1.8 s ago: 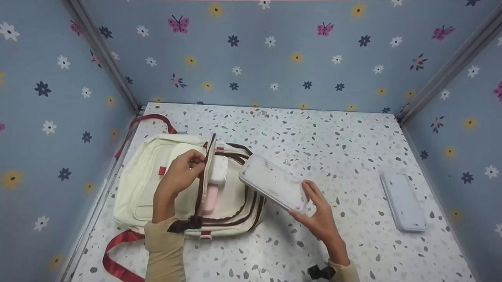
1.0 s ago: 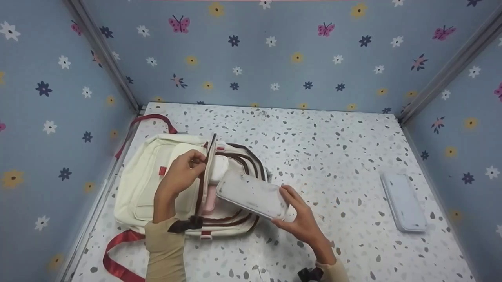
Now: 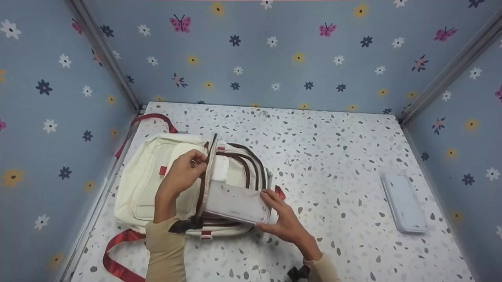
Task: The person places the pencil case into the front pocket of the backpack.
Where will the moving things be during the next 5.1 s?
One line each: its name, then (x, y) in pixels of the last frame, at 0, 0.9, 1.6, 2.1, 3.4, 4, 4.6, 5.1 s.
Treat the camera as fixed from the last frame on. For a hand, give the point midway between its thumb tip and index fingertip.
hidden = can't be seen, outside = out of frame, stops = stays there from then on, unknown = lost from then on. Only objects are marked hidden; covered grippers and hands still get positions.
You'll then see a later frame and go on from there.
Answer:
white pencil case: (236, 204) (228, 201) (223, 199) (222, 198) (218, 196) stops
right hand: (253, 205) (242, 199) (226, 196) (220, 194) (219, 194) (228, 199) (220, 199) (221, 200)

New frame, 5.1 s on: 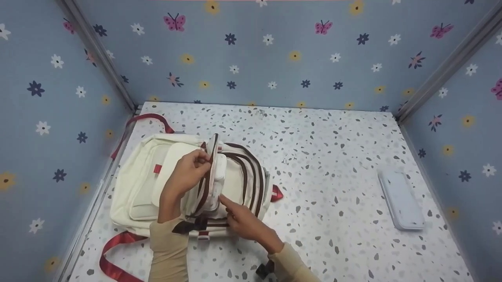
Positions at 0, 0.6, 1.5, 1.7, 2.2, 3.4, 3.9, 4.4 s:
right hand: (219, 200) (233, 191) (272, 179) (278, 178) (298, 176) (361, 184) (381, 191) (396, 197)

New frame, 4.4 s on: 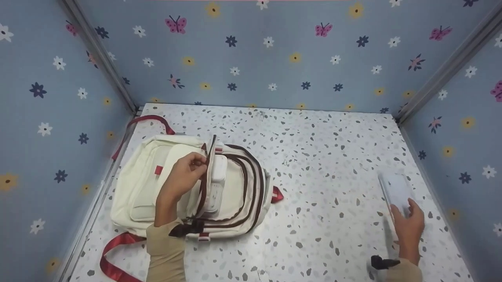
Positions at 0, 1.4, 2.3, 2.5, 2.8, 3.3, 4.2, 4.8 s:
light blue pencil case: (401, 198) (403, 203) (395, 188) (387, 181) (376, 175) (355, 170) (310, 175) (274, 185)
right hand: (396, 198) (405, 214) (401, 202) (393, 195) (382, 188) (364, 182) (322, 183) (290, 188)

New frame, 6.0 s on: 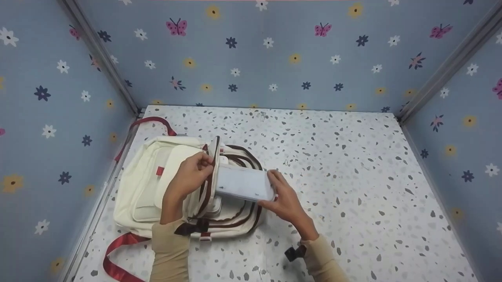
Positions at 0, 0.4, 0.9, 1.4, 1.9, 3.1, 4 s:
light blue pencil case: (242, 183) (237, 182) (235, 180) (230, 179) stops
right hand: (258, 183) (253, 180) (246, 178) (236, 176) (228, 174) (229, 177) (233, 190)

